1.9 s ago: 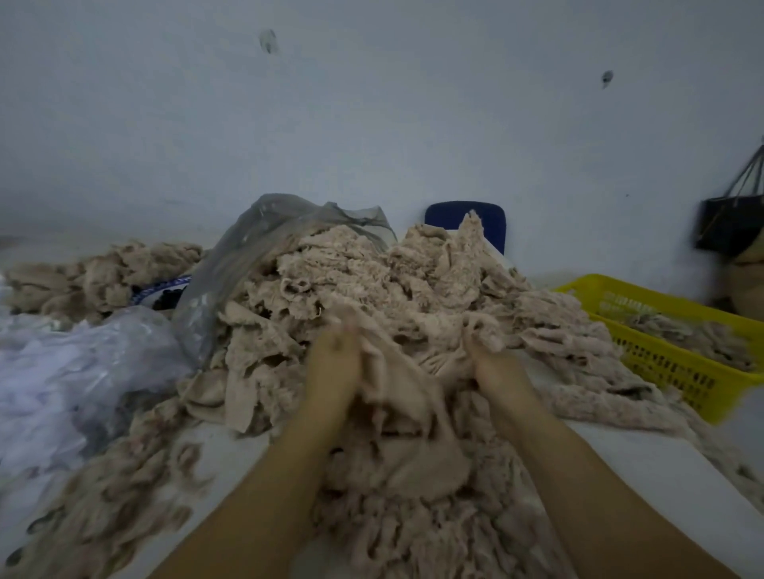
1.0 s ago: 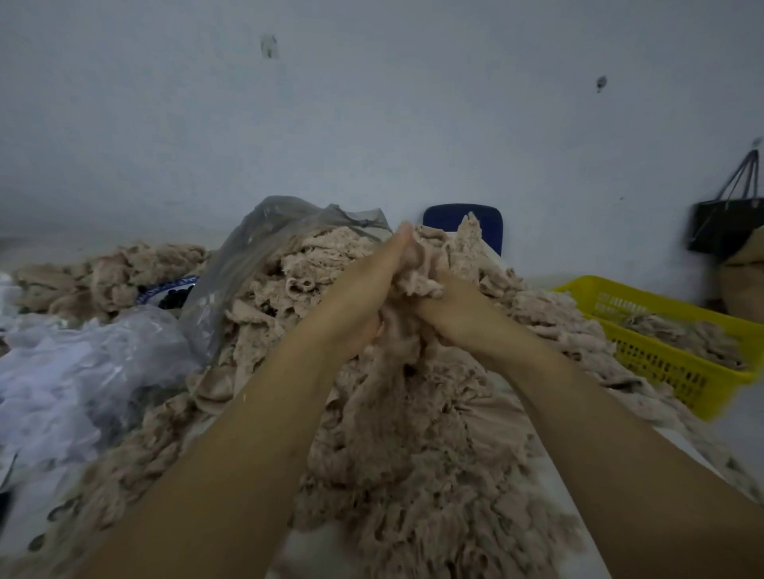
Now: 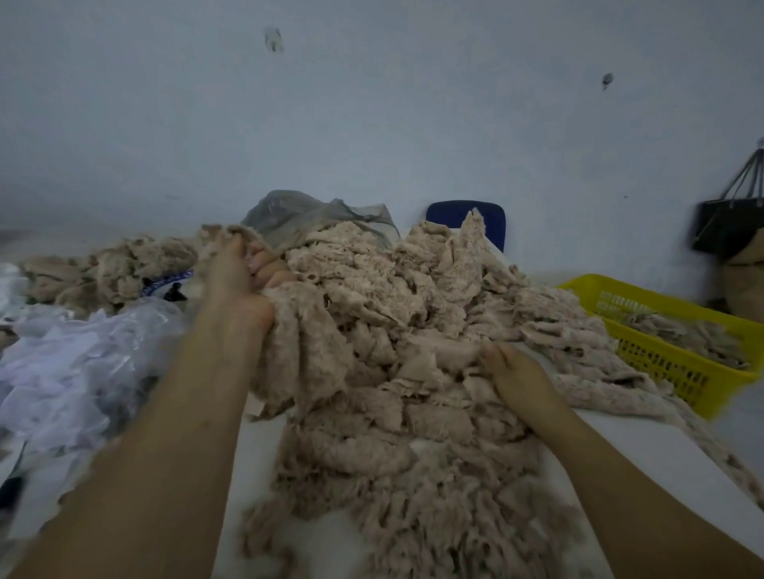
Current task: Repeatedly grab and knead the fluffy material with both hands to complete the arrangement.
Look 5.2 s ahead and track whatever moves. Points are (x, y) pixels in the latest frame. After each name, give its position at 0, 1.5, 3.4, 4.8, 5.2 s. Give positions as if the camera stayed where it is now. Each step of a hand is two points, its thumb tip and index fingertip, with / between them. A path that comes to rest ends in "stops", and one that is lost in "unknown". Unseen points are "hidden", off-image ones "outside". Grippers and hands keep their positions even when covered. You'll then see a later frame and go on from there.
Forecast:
bunch of beige fluffy fabric strips: (292, 328) (371, 373) (275, 278) (353, 353) (307, 322)
left hand: (247, 227)/(255, 249) (384, 303)/(373, 310) (277, 212)/(262, 216) (308, 262)/(312, 282) (275, 235)/(291, 250)
right hand: (482, 339)/(475, 360) (458, 207)/(467, 247) (490, 342)/(479, 357) (446, 339)/(444, 344) (446, 340)/(444, 360)

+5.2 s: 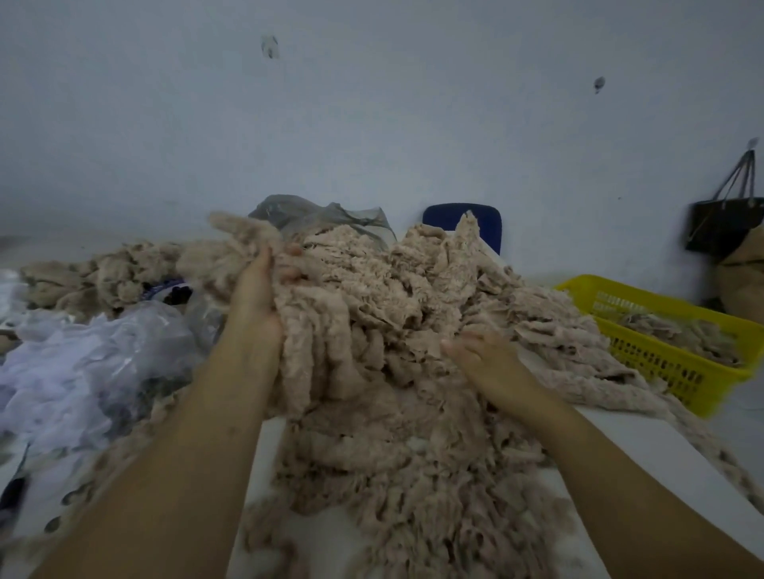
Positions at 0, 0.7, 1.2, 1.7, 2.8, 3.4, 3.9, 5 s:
bunch of beige fluffy fabric strips: (304, 322) (317, 367) (355, 405) (372, 411) (350, 406) (369, 415) (331, 373) (381, 342)
left hand: (272, 238)/(288, 252) (256, 265)/(278, 288) (326, 314)/(332, 337) (356, 318)/(398, 319) (344, 308)/(350, 327) (378, 325)/(381, 346) (315, 290)/(323, 295) (362, 253)/(390, 257)
right hand: (440, 339)/(439, 358) (445, 378)/(450, 385) (455, 285)/(445, 298) (379, 351)/(365, 341) (473, 312)/(468, 331) (455, 262)/(443, 281) (446, 386)/(468, 401) (443, 344)/(432, 340)

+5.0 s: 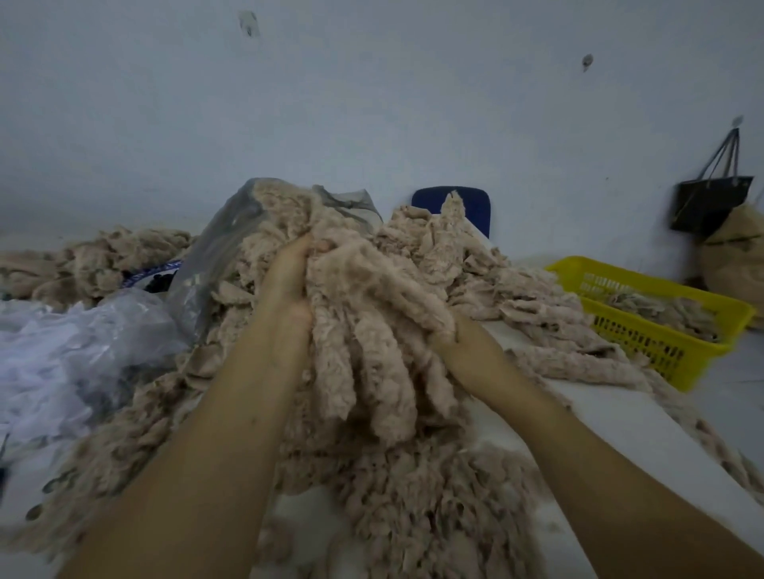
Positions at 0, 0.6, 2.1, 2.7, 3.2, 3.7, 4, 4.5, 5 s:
bunch of beige fluffy fabric strips: (364, 322) (419, 316) (518, 292) stops
bunch of beige fluffy fabric strips: hidden hidden (419, 343) (343, 329) (376, 328) (352, 346) (350, 347) (296, 339) (282, 335)
left hand: (341, 233)/(371, 236) (468, 265)/(463, 271) (413, 303)/(418, 304) (298, 254)/(316, 261) (343, 271)/(373, 300) (275, 265)/(303, 259) (300, 261)/(324, 283) (259, 268)/(282, 279) (200, 281)/(220, 300)
right hand: (426, 323)/(415, 320) (415, 292)/(427, 265) (449, 293)/(437, 305) (347, 390)/(356, 371) (424, 258)/(405, 261) (461, 314)/(453, 315) (394, 279)/(393, 303) (401, 296)/(399, 313) (455, 250)/(435, 265)

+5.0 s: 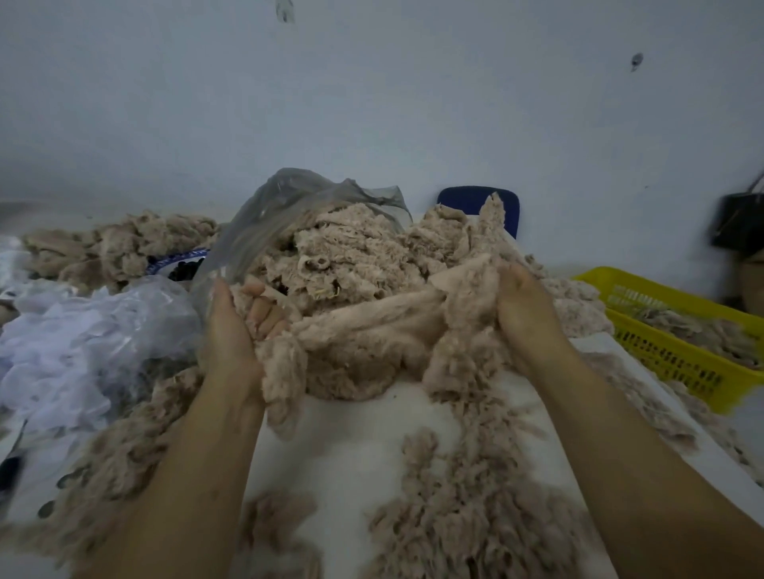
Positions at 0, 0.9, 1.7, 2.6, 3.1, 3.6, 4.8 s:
bunch of beige fluffy fabric strips: (310, 340) (319, 366) (343, 391) (335, 394) (353, 387) (341, 362) (373, 341)
left hand: (228, 276)/(248, 299) (247, 259)/(263, 273) (337, 313)/(378, 326) (336, 314)/(372, 331) (345, 313)/(371, 321) (310, 309)/(322, 318) (345, 257)/(365, 253)
right hand: (502, 260)/(479, 274) (420, 351)/(415, 333) (334, 371)/(358, 388) (362, 317)/(369, 341) (451, 335)/(485, 367) (462, 286)/(446, 298) (479, 337)/(470, 338)

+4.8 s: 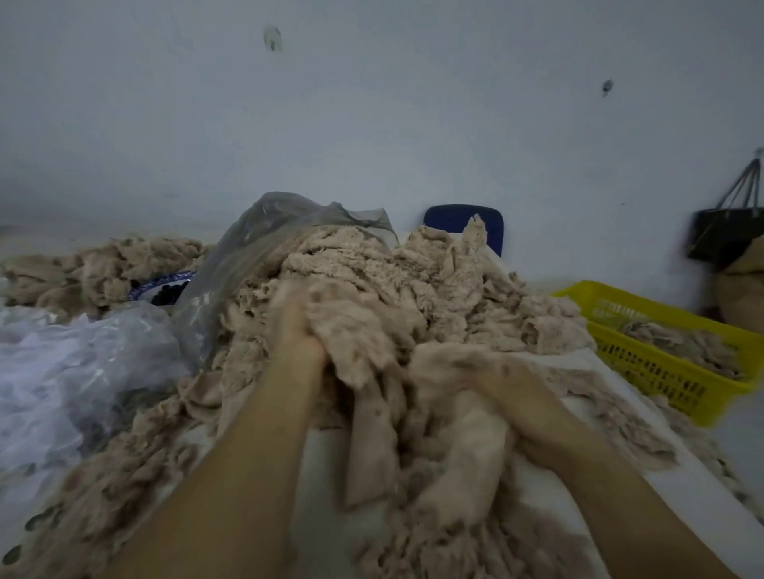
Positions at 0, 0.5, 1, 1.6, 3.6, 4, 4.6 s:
bunch of beige fluffy fabric strips: (358, 364) (364, 364) (398, 391) (355, 348) hidden hidden (367, 358)
left hand: (329, 280)/(349, 276) (387, 345)/(399, 354) (416, 321)/(428, 333) (296, 269)/(302, 280) unknown
right hand: (461, 359)/(453, 360) (476, 309)/(452, 320) (389, 294)/(402, 332) (439, 373)/(426, 366) unknown

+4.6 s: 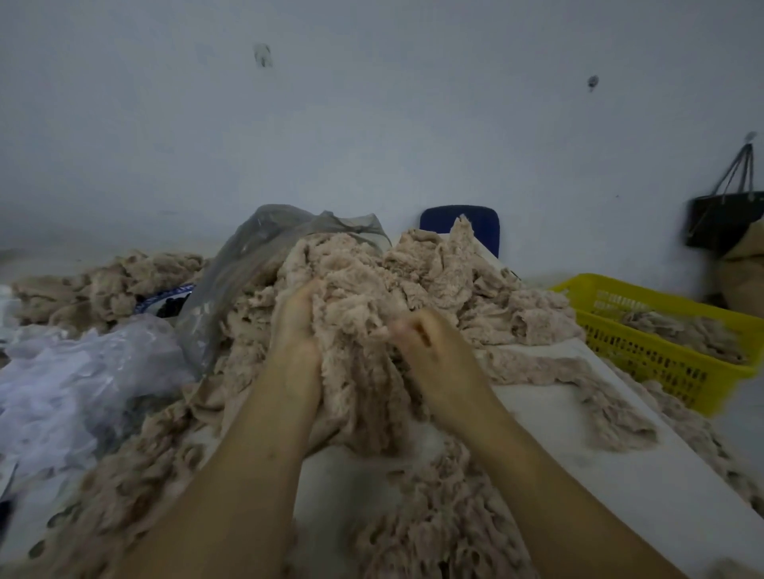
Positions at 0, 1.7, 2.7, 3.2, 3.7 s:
bunch of beige fluffy fabric strips: (352, 352) (366, 368) (348, 375) (339, 380) (342, 382)
left hand: (337, 273)/(361, 274) (367, 320)/(383, 308) unknown
right hand: (391, 319)/(391, 347) (439, 284)/(464, 309) unknown

